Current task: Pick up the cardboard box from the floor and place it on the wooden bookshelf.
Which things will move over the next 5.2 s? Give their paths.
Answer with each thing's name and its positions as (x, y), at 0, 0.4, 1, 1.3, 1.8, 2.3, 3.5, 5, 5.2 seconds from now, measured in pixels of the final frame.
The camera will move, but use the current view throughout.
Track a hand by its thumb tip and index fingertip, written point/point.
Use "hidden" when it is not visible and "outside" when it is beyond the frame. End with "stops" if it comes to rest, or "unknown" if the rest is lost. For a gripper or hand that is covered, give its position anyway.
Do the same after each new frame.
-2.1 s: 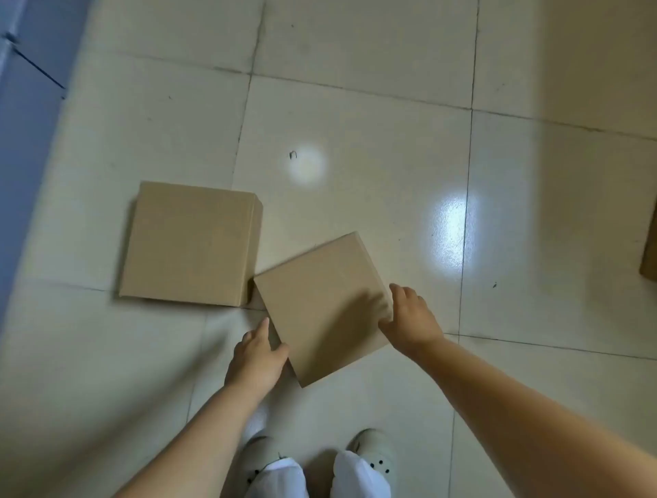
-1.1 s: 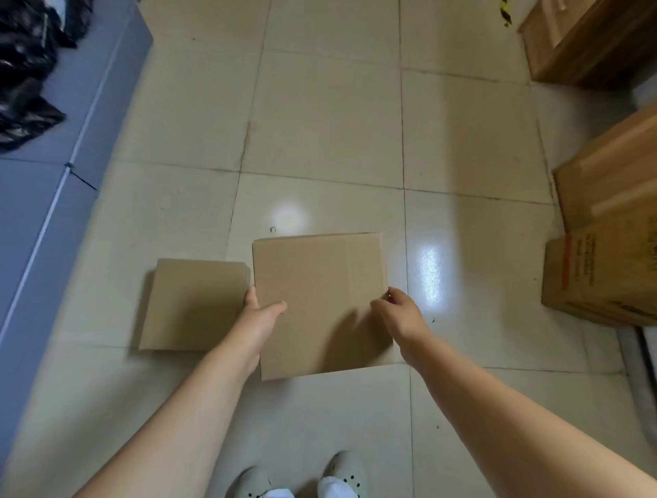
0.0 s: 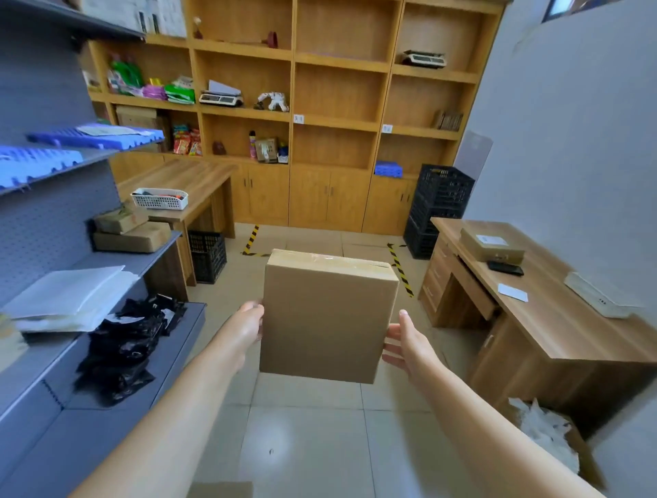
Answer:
cardboard box labeled 菏泽: (326, 317) (336, 264) (332, 264) (322, 248) (327, 231) (352, 308) (311, 206) (359, 185) (351, 182)
left hand: (261, 305)/(263, 301) (235, 239)/(252, 244) (231, 208)/(254, 241) (231, 255)/(242, 256) (257, 263)/(193, 185) (291, 278)/(291, 182) (243, 248)/(224, 226) (337, 223)/(311, 192) (331, 217)/(307, 189)
right hand: (401, 312)/(377, 331) (432, 268)/(398, 294) (425, 246)/(397, 260) (411, 265)/(390, 279) (418, 240)/(434, 209) (392, 226)/(410, 144) (371, 259)/(412, 203) (378, 217)/(406, 189) (369, 212)/(394, 187)

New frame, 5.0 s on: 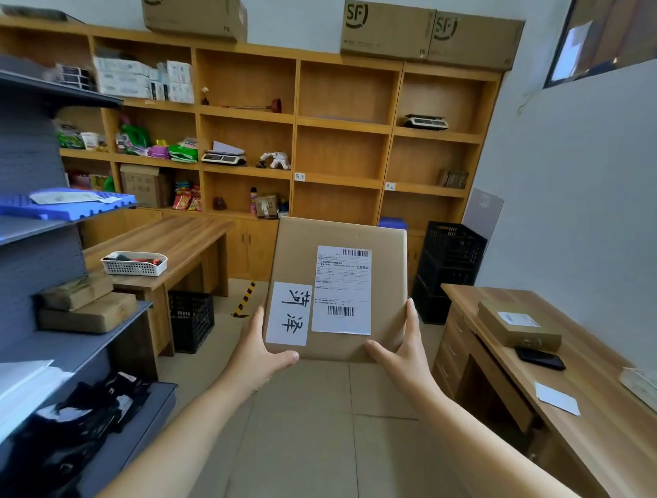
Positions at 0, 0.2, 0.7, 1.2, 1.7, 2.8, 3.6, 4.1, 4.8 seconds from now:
cardboard box labeled 菏泽: (337, 290) (329, 280) (302, 238) (304, 227) (319, 207) (319, 197) (317, 193) (307, 185) (311, 161)
left hand: (300, 353)/(265, 299) (298, 331)/(267, 287) (273, 265)/(253, 229) (281, 243)/(271, 218) (305, 217)/(295, 199) (308, 201)/(303, 190) (311, 195)/(305, 186) (299, 185)/(296, 177) (304, 168)/(301, 159)
right hand: (365, 342)/(408, 296) (355, 322)/(391, 284) (313, 260)/(341, 237) (312, 240)/(329, 222) (328, 216)/(340, 203) (324, 201)/(332, 193) (325, 195)/(330, 189) (311, 188)/(316, 182) (315, 167)/(319, 160)

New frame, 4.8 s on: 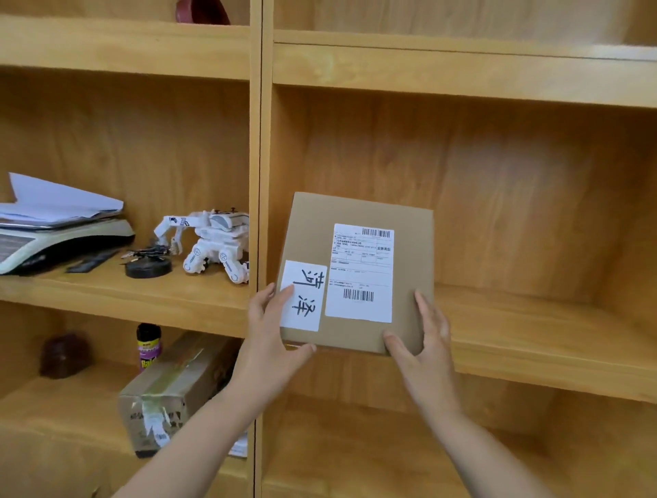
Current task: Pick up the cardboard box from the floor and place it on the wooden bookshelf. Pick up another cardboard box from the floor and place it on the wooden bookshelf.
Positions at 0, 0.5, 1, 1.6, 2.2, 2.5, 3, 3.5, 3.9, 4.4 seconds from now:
cardboard box labeled 菏泽: (356, 272) (347, 266) (339, 279) (334, 278) stops
left hand: (314, 344)/(294, 285) (315, 296)/(298, 254) (305, 289)/(302, 262) (300, 294)/(302, 270) (294, 328)/(292, 294) (285, 374)/(290, 346) (233, 462)/(240, 424) outside outside unknown
right hand: (385, 334)/(412, 290) (363, 309)/(385, 267) (356, 295)/(373, 267) (353, 289)/(369, 263) (365, 306)/(384, 271) (364, 348)/(371, 312) (338, 430)/(338, 381) outside/(328, 474) outside unknown

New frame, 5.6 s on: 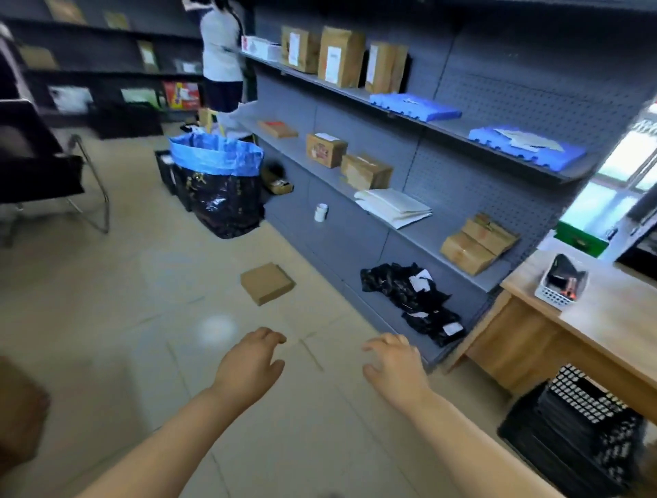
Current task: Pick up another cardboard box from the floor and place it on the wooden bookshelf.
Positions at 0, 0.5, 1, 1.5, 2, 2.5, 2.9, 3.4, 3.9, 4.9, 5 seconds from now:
cardboard box labeled 枣庄: (267, 283) (267, 283) (267, 283) (267, 283) (267, 283) (267, 283) (267, 283) (267, 283) (259, 280) (240, 180) (238, 167)
left hand: (283, 354)/(285, 332) (256, 263)/(254, 250) (243, 217)/(242, 210) (241, 186)/(242, 182) (248, 182)/(245, 178) (248, 210)/(245, 209) (247, 247)/(245, 246) (252, 276)/(245, 273) (253, 270)/(241, 270) (229, 164)/(213, 163) (227, 151)/(209, 151)
right hand: (364, 360)/(360, 340) (322, 251)/(317, 243) (294, 210)/(291, 204) (284, 188)/(284, 186) (281, 180)/(280, 180) (273, 206)/(272, 208) (270, 243)/(270, 243) (272, 269)/(272, 265) (267, 266)/(270, 258) (254, 166)/(257, 163) (252, 154)/(255, 151)

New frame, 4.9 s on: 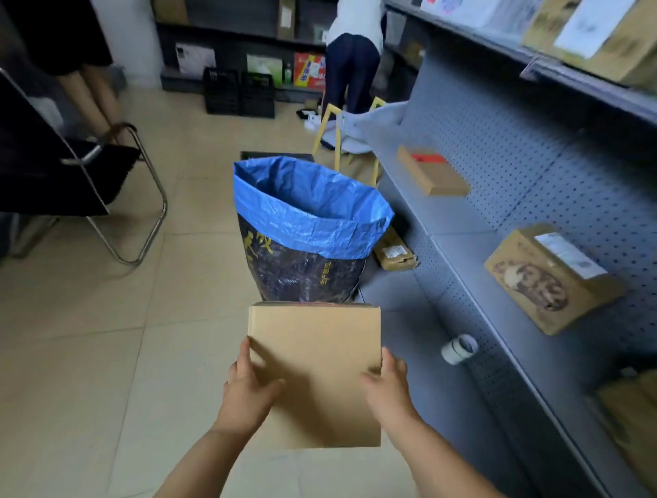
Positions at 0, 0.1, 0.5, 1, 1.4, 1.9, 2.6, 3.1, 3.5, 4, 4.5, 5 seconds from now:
cardboard box labeled 枣庄: (314, 375) (316, 357) (341, 279) (393, 212) (460, 242) (590, 261) outside outside outside hidden hidden hidden
left hand: (285, 385)/(248, 338) (283, 368)/(241, 318) (265, 276)/(217, 186) (248, 93)/(230, 74) (335, 60)/(311, 89) (473, 213)/(516, 131) outside/(611, 143) outside outside outside unknown
right hand: (364, 374)/(375, 347) (370, 359)/(381, 330) (436, 290)/(451, 245) (592, 207)/(549, 239) outside outside outside outside outside unknown

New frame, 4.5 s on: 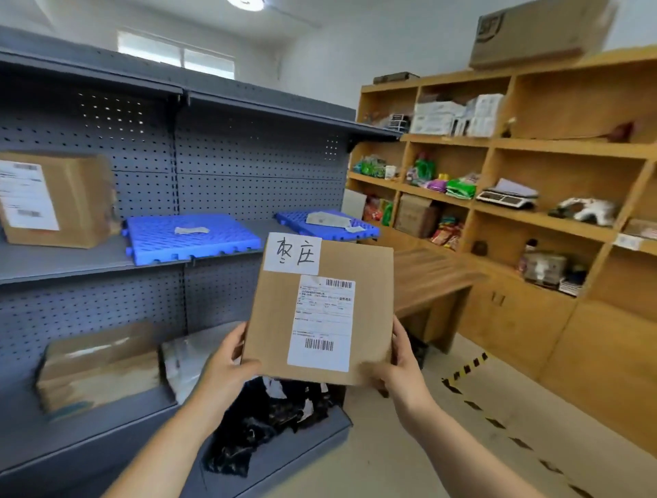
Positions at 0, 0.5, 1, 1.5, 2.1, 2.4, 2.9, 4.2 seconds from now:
cardboard box labeled 枣庄: (321, 310) (599, 348) outside outside outside outside outside outside
left hand: (267, 363)/(258, 320) (534, 380)/(512, 334) outside outside outside outside outside outside
right hand: (373, 374)/(381, 313) outside outside outside outside outside outside outside

